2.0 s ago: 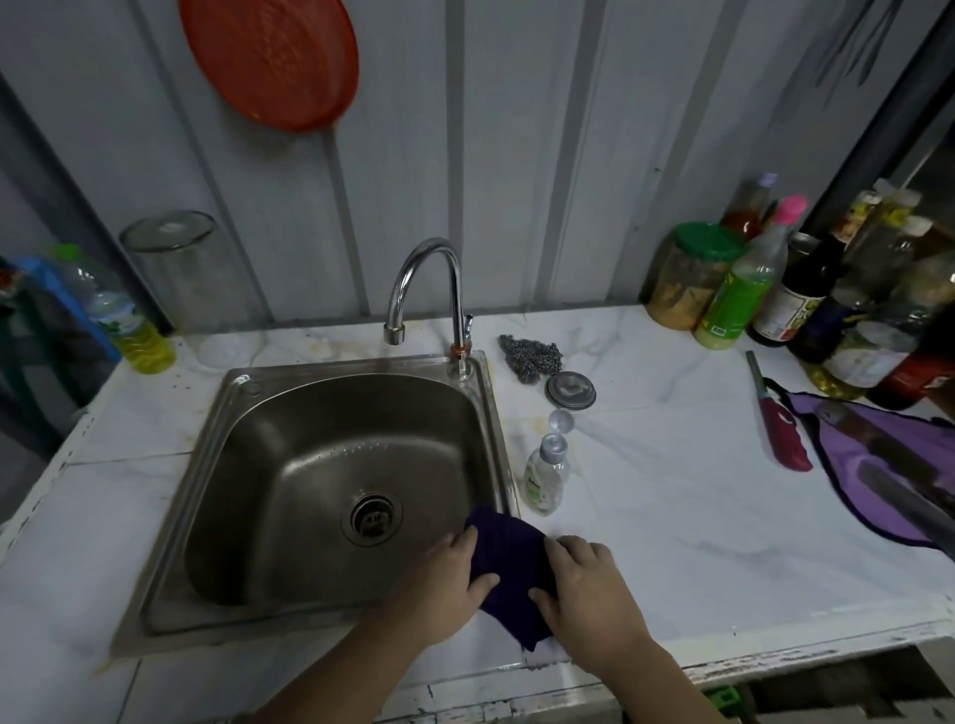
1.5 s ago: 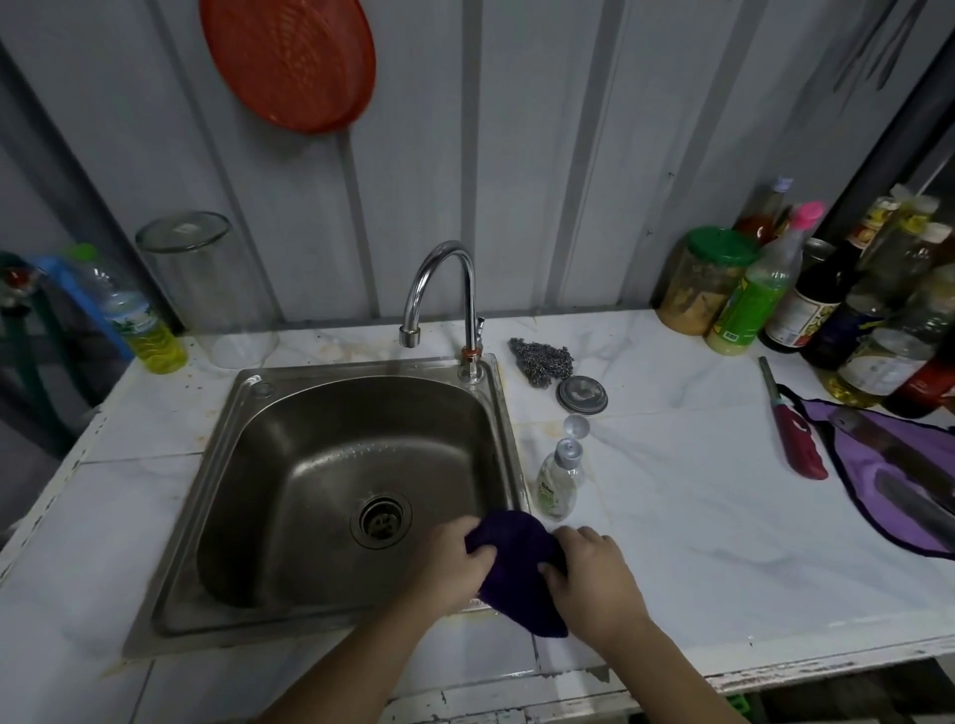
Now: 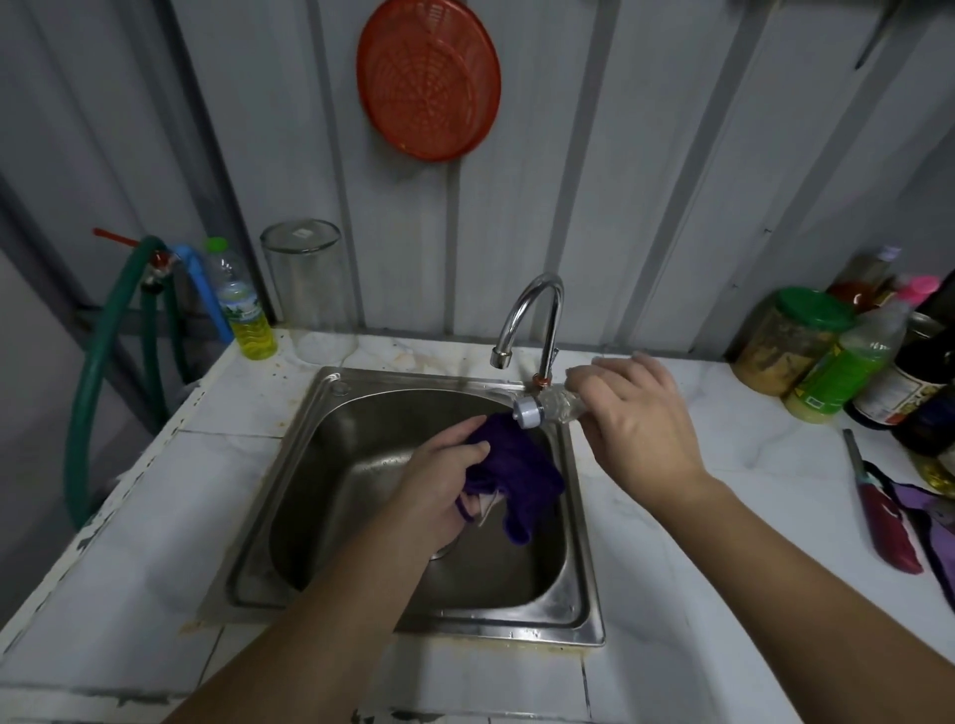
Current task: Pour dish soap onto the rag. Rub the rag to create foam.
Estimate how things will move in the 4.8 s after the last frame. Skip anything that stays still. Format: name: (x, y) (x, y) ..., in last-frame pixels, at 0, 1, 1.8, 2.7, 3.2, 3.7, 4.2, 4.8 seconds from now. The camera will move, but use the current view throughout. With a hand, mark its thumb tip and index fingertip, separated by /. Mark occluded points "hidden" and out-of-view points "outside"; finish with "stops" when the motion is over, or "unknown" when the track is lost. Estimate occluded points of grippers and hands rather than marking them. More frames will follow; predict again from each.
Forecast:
purple rag: (512, 470) (506, 472) (508, 472) (514, 483) (514, 480) (479, 460) (458, 447) (455, 457)
small clear dish soap bottle with flip cap: (555, 405) (540, 403) (546, 402) (628, 508) (638, 530) stops
left hand: (489, 454)/(494, 421) (478, 453)/(483, 422) (480, 453)/(487, 421) (486, 464)/(488, 431) (483, 466)/(487, 432) (464, 456)/(455, 416) (438, 397)/(442, 416) (447, 413)/(459, 430)
right hand: (593, 406)/(580, 389) (586, 378)/(562, 373) (591, 383)/(566, 374) (617, 498)/(644, 510) (622, 548)/(660, 531) (499, 416)/(486, 441) (464, 416)/(471, 413) (474, 398)/(474, 437)

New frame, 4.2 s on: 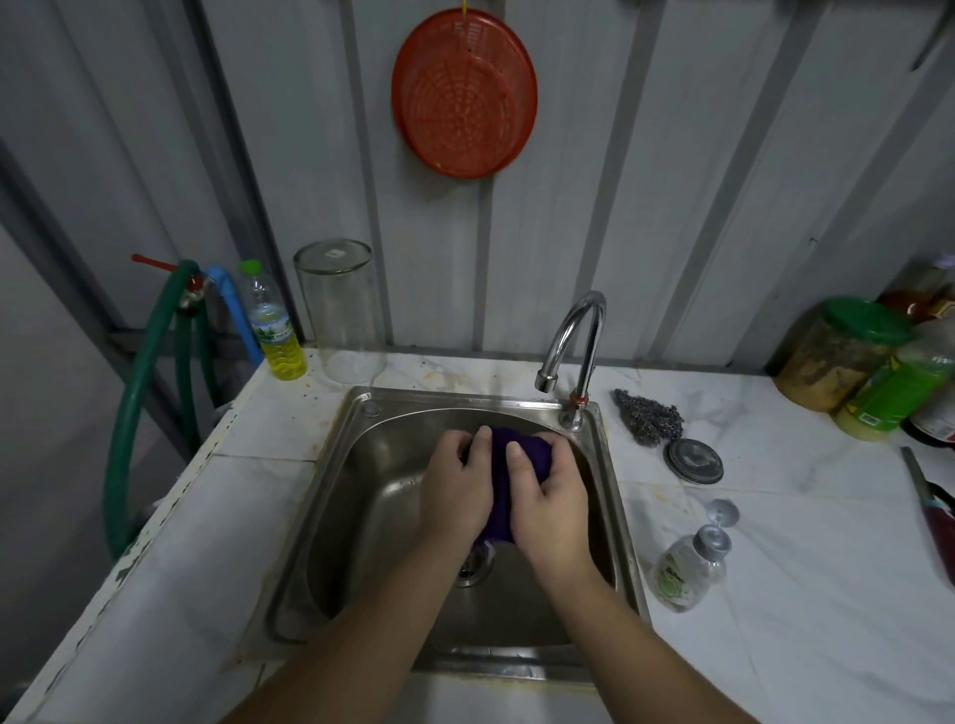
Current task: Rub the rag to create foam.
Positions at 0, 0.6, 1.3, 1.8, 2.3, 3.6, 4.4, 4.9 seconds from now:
purple rag: (504, 478) (499, 486) (486, 481) (469, 493) (466, 488) (511, 499) (507, 512) (517, 487)
left hand: (482, 424)/(485, 444) (488, 440)/(501, 456) (467, 450)/(500, 472) (466, 470)/(469, 480) (460, 465)/(465, 476) (490, 458)/(505, 468) (495, 462)/(512, 476) (490, 435)/(497, 453)
right hand: (512, 446)/(517, 442) (519, 425)/(519, 466) (481, 456)/(490, 497) (469, 471)/(474, 510) (471, 471)/(468, 508) (532, 446)/(523, 479) (509, 432)/(510, 472) (534, 459)/(531, 463)

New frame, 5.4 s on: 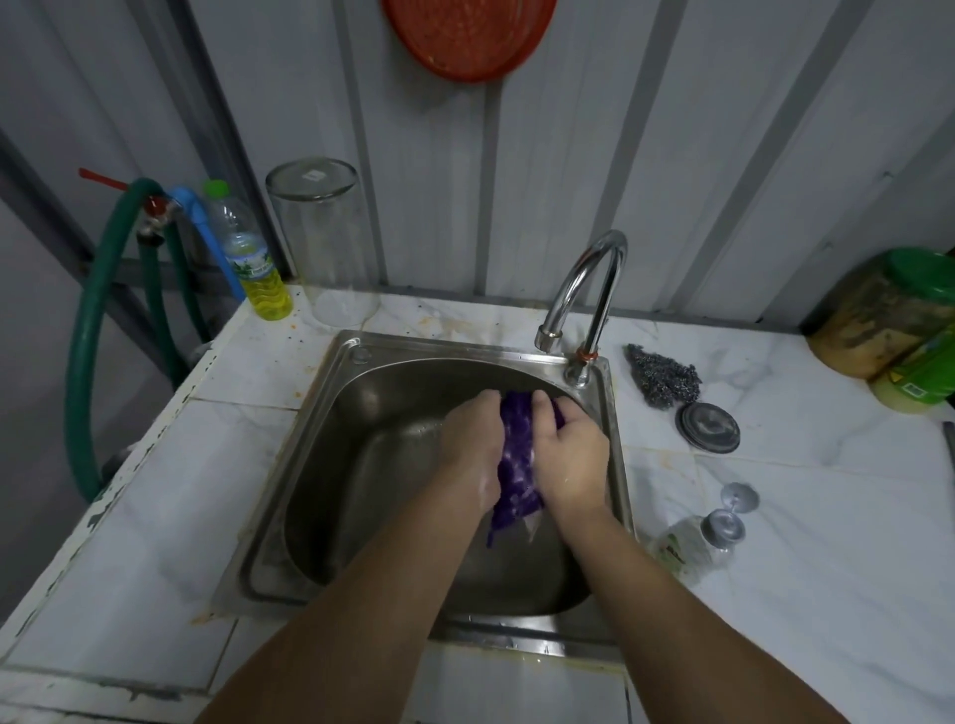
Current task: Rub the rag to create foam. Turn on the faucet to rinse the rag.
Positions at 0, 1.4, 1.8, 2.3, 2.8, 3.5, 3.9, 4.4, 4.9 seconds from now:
purple rag: (516, 460) (516, 464) (516, 425) (511, 444) (492, 436) (512, 461) (517, 455) (515, 457) (531, 431)
left hand: (503, 400)/(523, 417) (503, 391)/(527, 420) (484, 398)/(487, 385) (486, 420)/(495, 445) (480, 405)/(496, 436) (508, 416)/(520, 430) (514, 410)/(527, 421) (499, 401)/(536, 425) (533, 411)/(530, 404)
right hand: (541, 390)/(534, 432) (526, 394)/(519, 422) (545, 452)/(535, 392) (534, 417)/(543, 419) (463, 436)/(479, 466) (532, 393)/(521, 431) (537, 384)/(522, 421) (538, 390)/(527, 427) (569, 364)/(571, 391)

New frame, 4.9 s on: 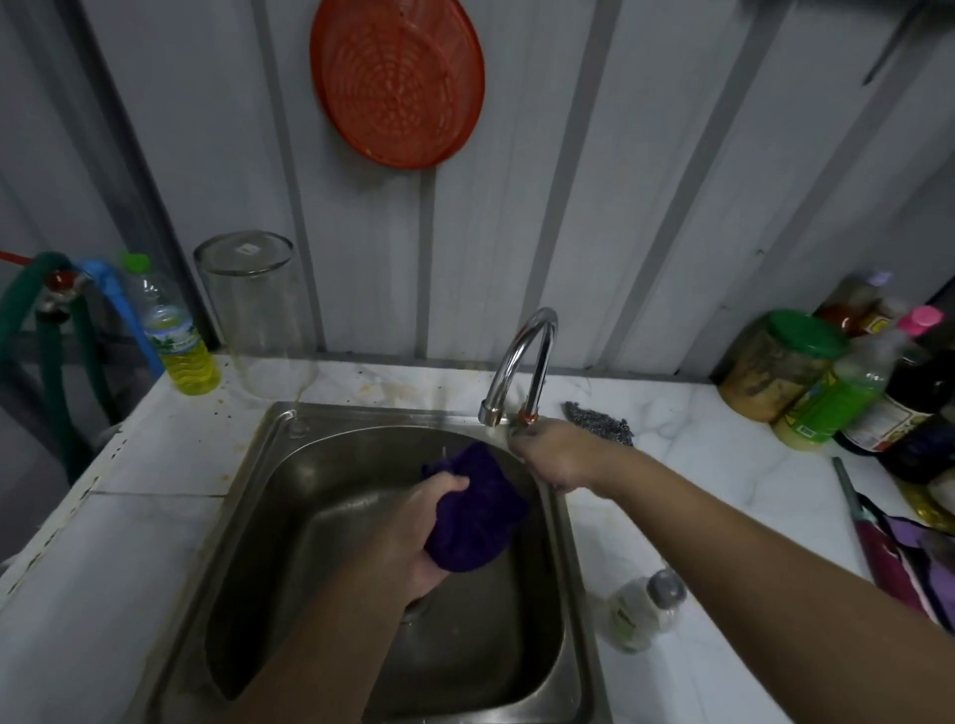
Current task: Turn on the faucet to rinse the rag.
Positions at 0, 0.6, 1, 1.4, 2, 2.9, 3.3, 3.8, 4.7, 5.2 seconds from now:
purple rag: (477, 511) (471, 488) (472, 486) (467, 496) (458, 490) (467, 501) (491, 477) (470, 472) (472, 501) (481, 496)
chrome faucet lever: hidden (551, 384) (556, 403) stops
left hand: (479, 490)/(476, 482) (468, 461)/(460, 457) (457, 456)/(462, 455) (452, 467)/(456, 466) (443, 451)/(473, 474) (476, 450)/(475, 453) (462, 456)/(472, 468) (436, 449)/(441, 447) (459, 453)/(481, 464) unknown
right hand: (511, 438)/(515, 464) (576, 405)/(525, 377) (594, 426)/(562, 404) (565, 449)/(556, 448) (446, 492)/(444, 464) (476, 451)/(479, 427) (475, 462)/(469, 469) (477, 477)/(484, 451) (481, 457)/(479, 459) (441, 508)/(459, 487)

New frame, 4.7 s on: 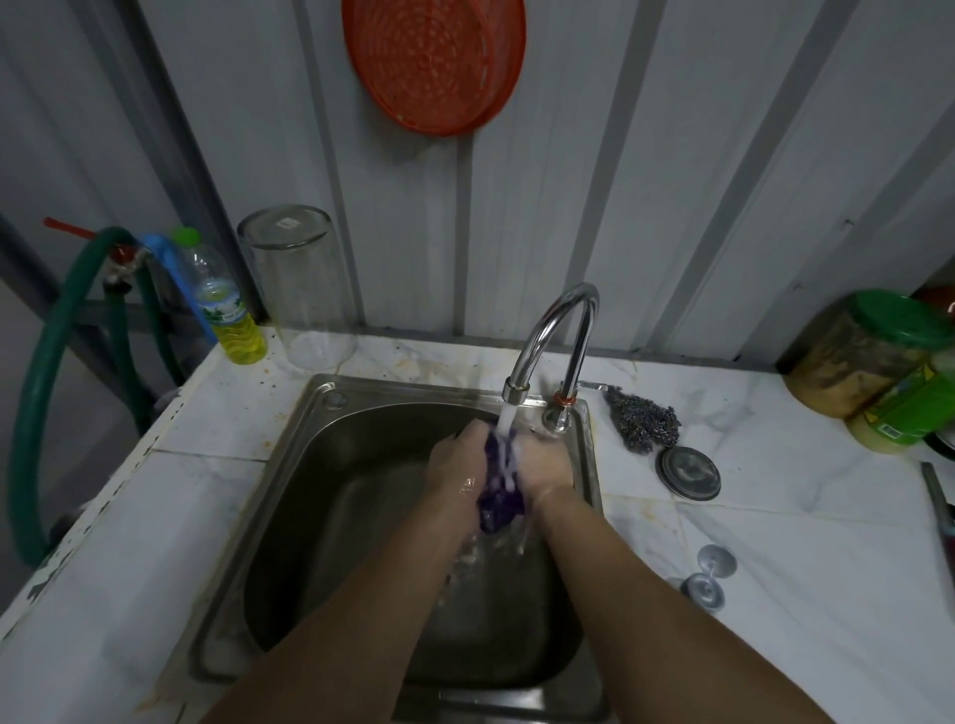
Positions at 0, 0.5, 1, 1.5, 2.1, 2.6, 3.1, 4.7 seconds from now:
purple rag: (500, 482) (504, 479) (499, 496) (503, 467) (500, 491) (492, 473) (495, 444) (495, 478)
right hand: (511, 437)/(510, 439) (462, 488)/(482, 468) (501, 439)/(485, 452) (517, 476)/(510, 435) (509, 426)/(499, 450) (504, 476)/(499, 448) (467, 437)/(473, 443) (504, 435)/(497, 441)

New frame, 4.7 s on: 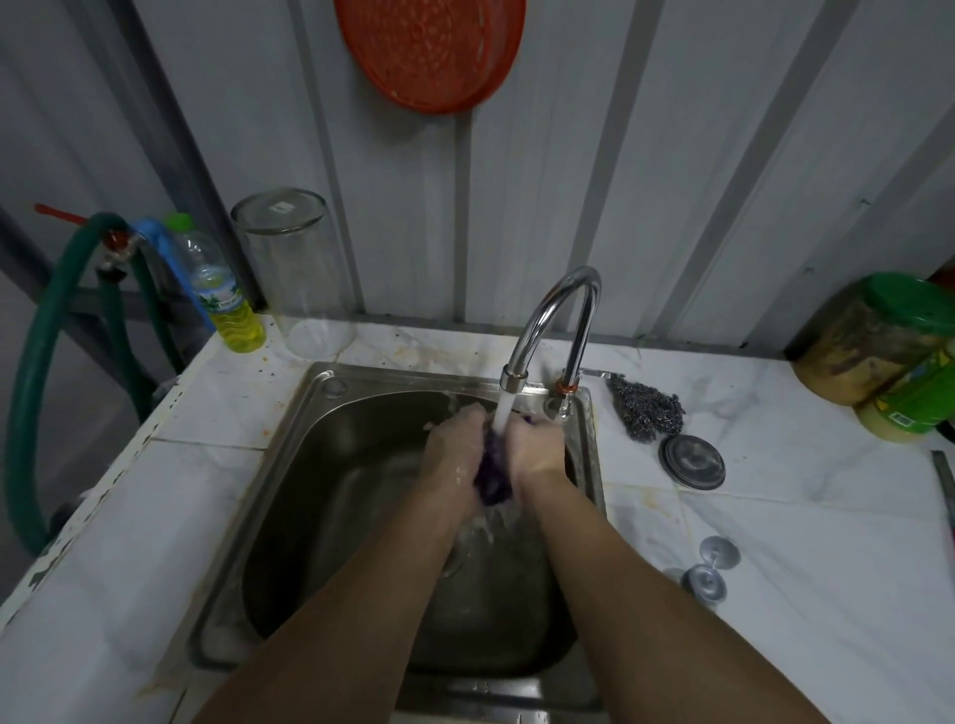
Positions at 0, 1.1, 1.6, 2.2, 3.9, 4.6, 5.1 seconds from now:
purple rag: (494, 467) (505, 464) (513, 445) (498, 457) (528, 446) (509, 456) (509, 460)
left hand: (487, 418)/(507, 432) (490, 414)/(510, 427) (506, 411)/(517, 431) (437, 398)/(469, 427) (502, 420)/(521, 429) (496, 399)/(486, 398) (459, 389)/(495, 415)
right hand: (503, 423)/(496, 430) (515, 418)/(496, 434) (498, 433)/(510, 406) (509, 421)/(486, 431) (508, 417)/(498, 426) (514, 434)/(510, 412) (528, 422)/(517, 426)

